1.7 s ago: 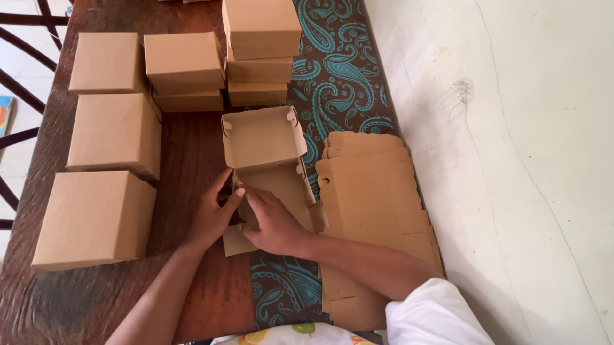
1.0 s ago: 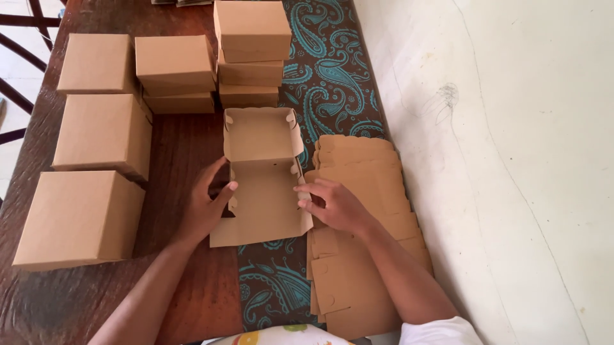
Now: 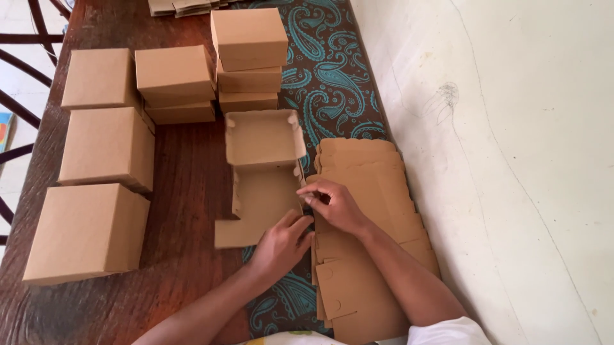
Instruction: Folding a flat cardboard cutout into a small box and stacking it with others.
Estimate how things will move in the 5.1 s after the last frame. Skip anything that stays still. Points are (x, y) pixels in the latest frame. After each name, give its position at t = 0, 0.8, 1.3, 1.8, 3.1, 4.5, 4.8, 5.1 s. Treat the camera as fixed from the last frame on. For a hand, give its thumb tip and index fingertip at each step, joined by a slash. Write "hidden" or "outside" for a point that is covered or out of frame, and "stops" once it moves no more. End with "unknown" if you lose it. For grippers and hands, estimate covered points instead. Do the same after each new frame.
small brown cardboard box with hinged lid: (267, 175) (269, 164) (268, 167) (268, 163) (273, 164) stops
left hand: (311, 233)/(311, 224) (306, 208)/(307, 193) (303, 202)/(304, 191) (301, 203)/(304, 191) (300, 204)/(307, 190) (304, 203)/(310, 189) (307, 207)/(313, 181) (273, 186)/(269, 168)
right hand: (305, 196)/(297, 192) (304, 192)/(298, 181) (303, 192)/(300, 184) (310, 189)/(301, 181) (315, 188)/(310, 170) (309, 193)/(312, 181) (309, 191)/(308, 185) (303, 196)/(303, 191)

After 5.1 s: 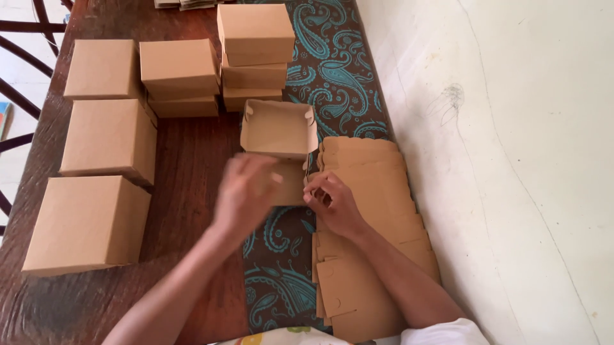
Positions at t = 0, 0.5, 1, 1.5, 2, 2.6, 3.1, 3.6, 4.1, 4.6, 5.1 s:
left hand: (276, 182)/(272, 163) (241, 194)/(233, 210) (234, 186)/(237, 192) (239, 192)/(238, 194) (244, 187)/(247, 191) (248, 195)/(249, 197) (245, 197)/(244, 201) (245, 192)/(246, 192) (246, 194)/(246, 198) (248, 195)/(250, 197) (242, 191)/(242, 190)
right hand: (305, 192)/(306, 188) (282, 213)/(282, 204) (238, 220)/(245, 222) (252, 205)/(255, 211) (248, 198)/(248, 187) (248, 198)/(249, 193) (249, 199)/(246, 195) (249, 195)/(248, 189) (247, 195)/(247, 191) (248, 197)/(246, 187) (250, 196)/(250, 183)

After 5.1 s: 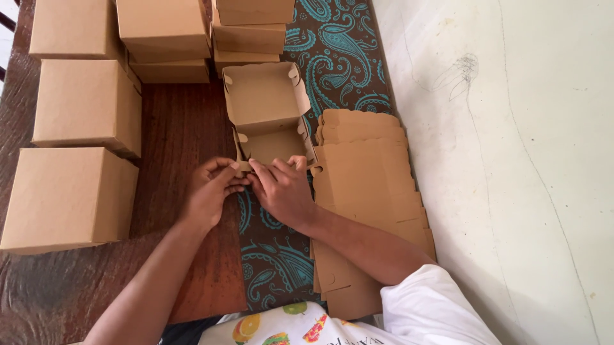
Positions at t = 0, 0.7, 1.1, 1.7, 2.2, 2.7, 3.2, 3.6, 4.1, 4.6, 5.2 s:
small brown cardboard box with hinged lid: (270, 123) (270, 127) (269, 127) (271, 126) (272, 129) (267, 128) (273, 133) (269, 153) (268, 156) (267, 152) (267, 151)
left hand: (239, 168)/(238, 166) (244, 172)/(245, 171) (252, 178)/(251, 176) (251, 176)/(250, 177) (248, 174)/(242, 180) (232, 127)/(220, 108) (233, 139)/(234, 109) (232, 161)/(232, 128) (234, 176)/(235, 143) (239, 180)/(238, 142) (251, 185)/(240, 149)
right hand: (249, 173)/(248, 159) (265, 177)/(258, 168) (263, 183)/(255, 166) (260, 180)/(257, 171) (272, 159)/(260, 152) (307, 110)/(310, 94) (309, 130)/(305, 103) (307, 154)/(300, 129) (302, 170)/(295, 144) (302, 174)/(292, 153) (305, 182)/(294, 152)

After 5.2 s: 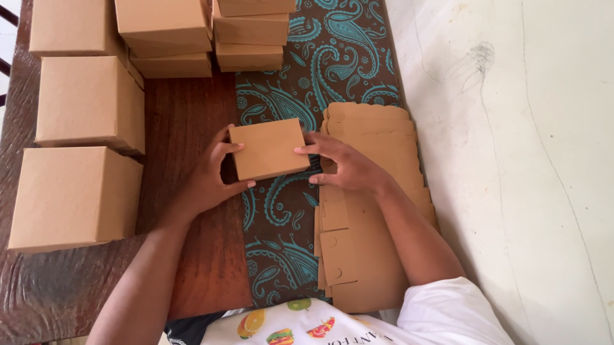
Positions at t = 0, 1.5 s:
small brown cardboard box with hinged lid: (270, 149) (267, 135)
left hand: (254, 184)/(243, 147) (271, 158)/(280, 120)
right hand: (309, 181)/(297, 151) (307, 166)/(306, 123)

